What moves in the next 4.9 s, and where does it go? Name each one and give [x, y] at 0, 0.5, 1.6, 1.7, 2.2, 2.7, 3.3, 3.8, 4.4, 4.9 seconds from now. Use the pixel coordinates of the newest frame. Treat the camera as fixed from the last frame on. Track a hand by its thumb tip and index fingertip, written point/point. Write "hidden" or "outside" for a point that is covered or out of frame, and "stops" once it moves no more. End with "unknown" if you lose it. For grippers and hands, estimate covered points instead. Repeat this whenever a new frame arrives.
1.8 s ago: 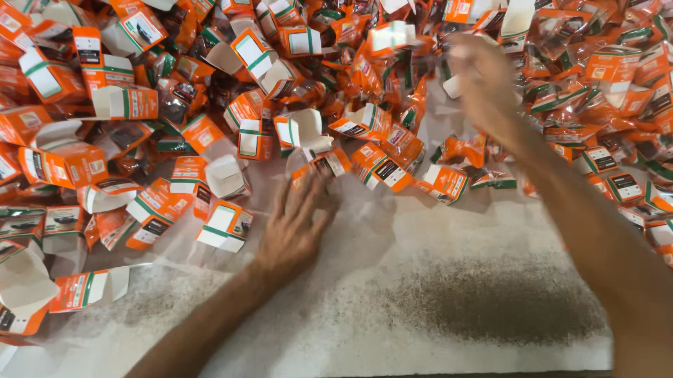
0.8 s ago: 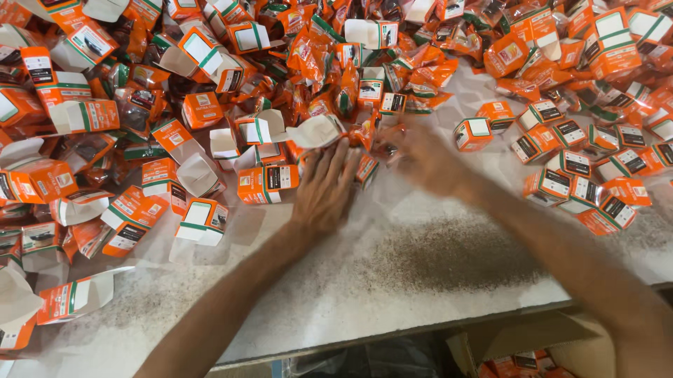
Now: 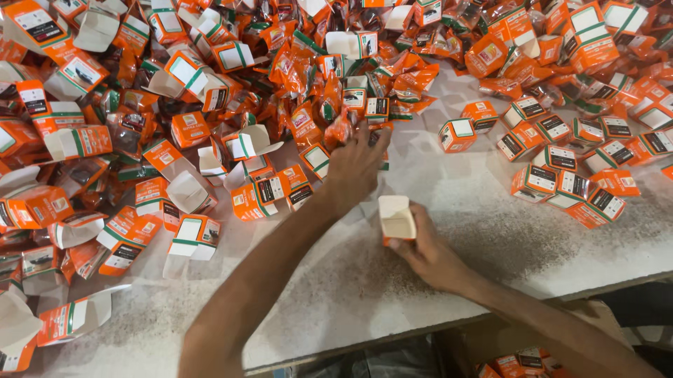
small orange carton: [396, 220] [384, 234] [364, 232] [365, 231] [362, 229] [370, 234] [376, 237] [503, 148] stops
small orange carton: [316, 160] [316, 160] [316, 160] [316, 160] [316, 160] [316, 160] [316, 160] [351, 190] [404, 214] [399, 217]
orange plastic packet: [376, 145] [344, 207] [361, 236] [362, 235] [358, 235] hidden hidden hidden hidden hidden
orange plastic packet: [339, 130] [339, 130] [339, 130] [339, 130] [339, 130] [339, 130] [339, 130] [339, 130] [370, 156] [400, 219]
left hand: [376, 163]/[382, 130] [333, 223]/[329, 215] [364, 228]/[355, 220] [368, 227]/[356, 223] [346, 233]/[359, 225] [359, 248]/[370, 222] [369, 260]/[363, 256] [342, 189]/[349, 172] [357, 165]/[369, 144] [387, 246]/[379, 222]
right hand: [393, 240]/[401, 208] [376, 258]/[382, 223] [364, 259]/[370, 214] [366, 259]/[379, 211] [385, 259]/[366, 219] [376, 253]/[381, 230] [386, 265]/[379, 237] [390, 235]/[400, 197] [411, 205]/[419, 179] [397, 231]/[390, 191]

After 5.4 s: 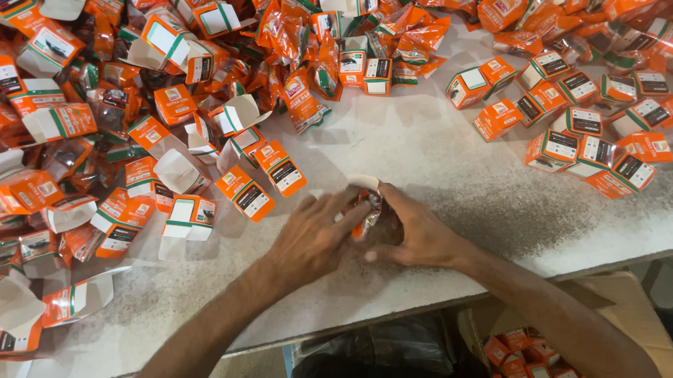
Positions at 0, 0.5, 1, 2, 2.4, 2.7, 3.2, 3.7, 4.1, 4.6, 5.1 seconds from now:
small orange carton: [366, 202] [358, 197] [359, 200] [383, 179] [471, 107] stops
small orange carton: [280, 168] [280, 168] [280, 168] [280, 168] [364, 191] [368, 187] [367, 196] [362, 189] [359, 197] stops
orange plastic packet: [365, 213] [357, 200] [356, 201] hidden hidden hidden hidden hidden hidden hidden hidden
orange plastic packet: [303, 102] [303, 102] [303, 102] [303, 102] [303, 102] [309, 111] [361, 193] [360, 193] [353, 192] hidden hidden
left hand: [359, 241]/[362, 205] [363, 197]/[356, 187] [343, 192]/[354, 194] [334, 217]/[342, 189] [338, 179]/[351, 156] [301, 131]/[316, 110] [359, 221]/[366, 203] [362, 190]/[347, 166] [351, 190]/[352, 189] [356, 212]/[364, 190] [357, 215]/[359, 203]
right hand: [366, 246]/[367, 184] [369, 223]/[371, 174] [370, 225]/[365, 195] [398, 201]/[396, 186] [370, 211]/[378, 165] [368, 211]/[378, 173] [376, 218]/[374, 184] [371, 217]/[377, 172] [370, 220]/[366, 188] [376, 217]/[382, 192] [372, 217]/[378, 189]

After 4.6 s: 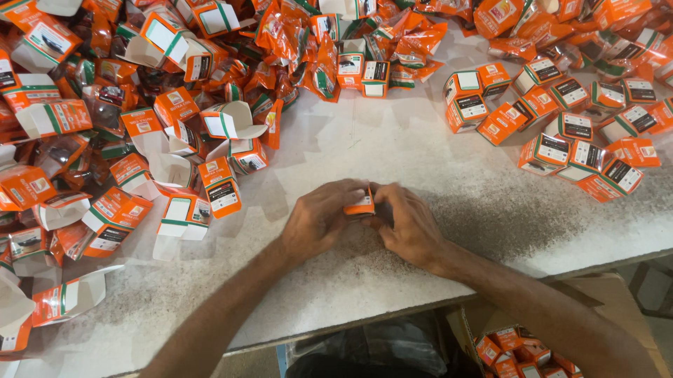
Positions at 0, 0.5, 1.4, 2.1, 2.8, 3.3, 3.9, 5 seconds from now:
small orange carton: [360, 201] [359, 201] [502, 122] stops
small orange carton: [229, 122] [229, 122] [228, 117] [370, 204] [369, 175] [356, 197] [356, 201] [349, 200]
small orange carton: [220, 187] [220, 187] [220, 187] [220, 187] [220, 187] [222, 206] [222, 224] [222, 224]
orange plastic packet: hidden hidden hidden [267, 111] [267, 111] [302, 158] [351, 209] [349, 197]
left hand: [352, 214]/[361, 192] [353, 217]/[355, 205] [254, 155]/[253, 121] [358, 224]/[379, 185] [364, 175]/[359, 165] [299, 167]/[299, 149] [342, 222]/[352, 200] [353, 196]/[345, 195]
right hand: [372, 220]/[378, 194] [368, 219]/[374, 192] [372, 200]/[383, 164] [363, 229]/[365, 183] [363, 209]/[376, 157] [357, 224]/[365, 182] [358, 227]/[361, 192] [356, 223]/[362, 198]

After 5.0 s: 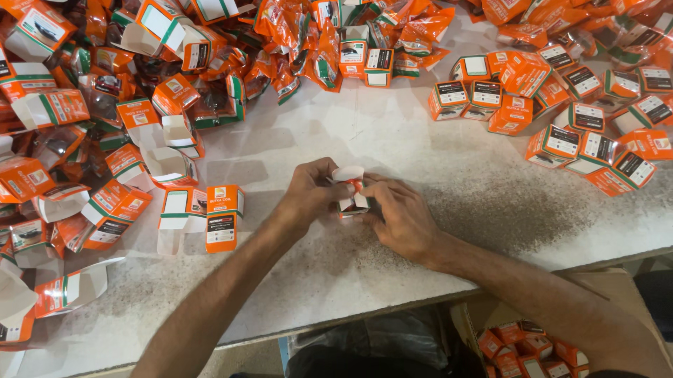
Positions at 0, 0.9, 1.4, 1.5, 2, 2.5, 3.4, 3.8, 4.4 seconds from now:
small orange carton: [351, 194] [359, 200] [421, 131] [472, 122] stops
small orange carton: [223, 217] [223, 217] [222, 201] [231, 204] [361, 179] [358, 177] [357, 184] [356, 188] [349, 185]
orange plastic packet: hidden hidden hidden hidden hidden [267, 115] [303, 152] [358, 183] [350, 188]
left hand: [356, 190]/[348, 189] [347, 214]/[351, 204] [270, 210]/[242, 177] [258, 210]/[227, 178] [280, 118]/[274, 108] [266, 160]/[270, 139] [301, 153]/[296, 117] [349, 209]/[360, 189] [346, 185]/[331, 168]
right hand: [358, 217]/[365, 192] [359, 217]/[365, 191] [400, 166]/[408, 132] [368, 191]/[368, 152] [362, 201]/[371, 163] [355, 202]/[362, 163] [356, 212]/[364, 165] [362, 214]/[363, 178] [357, 215]/[363, 173]

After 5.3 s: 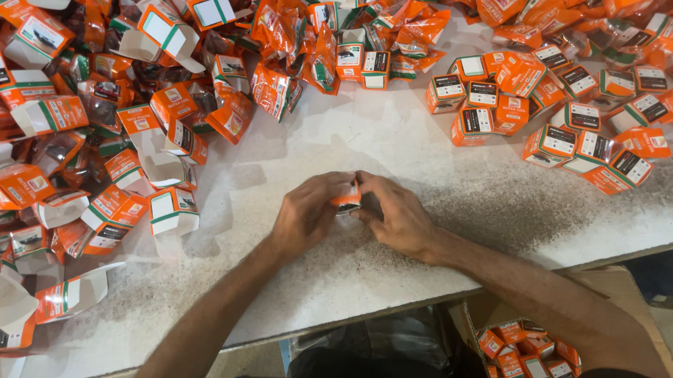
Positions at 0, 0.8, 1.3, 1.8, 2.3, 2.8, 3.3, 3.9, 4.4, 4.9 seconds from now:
small orange carton: [347, 198] [355, 182] [472, 128] stops
small orange carton: [173, 211] [173, 211] [336, 216] [348, 192] [355, 199] [346, 189] [342, 186] [343, 195] [349, 195] [384, 150]
small orange carton: [230, 75] [230, 75] [230, 75] [238, 105] stops
orange plastic packet: [276, 91] [276, 91] [276, 91] [283, 127] [347, 195] [346, 190] [341, 185] hidden hidden hidden
orange plastic packet: [230, 116] [230, 116] [230, 116] [200, 159] [215, 175] stops
left hand: [339, 202]/[346, 184] [309, 219]/[315, 193] [304, 217]/[319, 196] [274, 145]/[275, 125] [341, 208]/[349, 192] [343, 192]/[325, 158] [344, 191]/[343, 172] [337, 185]/[342, 176] [344, 211]/[347, 198] [320, 184]/[324, 163]
right hand: [357, 214]/[361, 189] [380, 198]/[364, 190] [342, 242]/[329, 191] [349, 218]/[351, 183] [358, 222]/[355, 186] [354, 220]/[353, 184] [357, 215]/[347, 178] [359, 216]/[354, 197] [359, 215]/[366, 178] [378, 162]/[387, 126]

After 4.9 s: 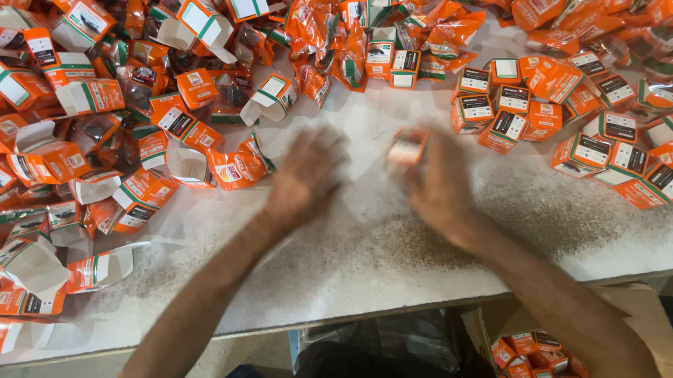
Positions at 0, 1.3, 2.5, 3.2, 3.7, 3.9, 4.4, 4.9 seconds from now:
small orange carton: [407, 150] [447, 92] stops
small orange carton: [270, 99] [370, 185] [360, 193] [369, 189] [449, 116] [456, 118] stops
small orange carton: [189, 166] [189, 166] [189, 166] [189, 166] [189, 166] [215, 191] [376, 176] [370, 186]
orange plastic packet: [240, 165] [365, 190] [362, 195] hidden hidden hidden hidden hidden
orange plastic packet: [313, 83] [313, 83] [313, 83] [313, 83] [313, 83] [313, 83] [302, 79] [334, 182]
left hand: [341, 181]/[346, 159] [357, 211]/[370, 184] [356, 180]/[353, 185] [366, 208]/[368, 194] [210, 180]/[157, 173] [220, 181]/[219, 171] [309, 109]/[324, 76] [334, 202]/[334, 181]
right hand: [401, 162]/[413, 127] [375, 218]/[376, 178] [377, 210]/[368, 186] [377, 209]/[380, 190] [426, 150]/[454, 116] [371, 204]/[385, 148] [380, 195]/[391, 146] [381, 206]/[376, 163]

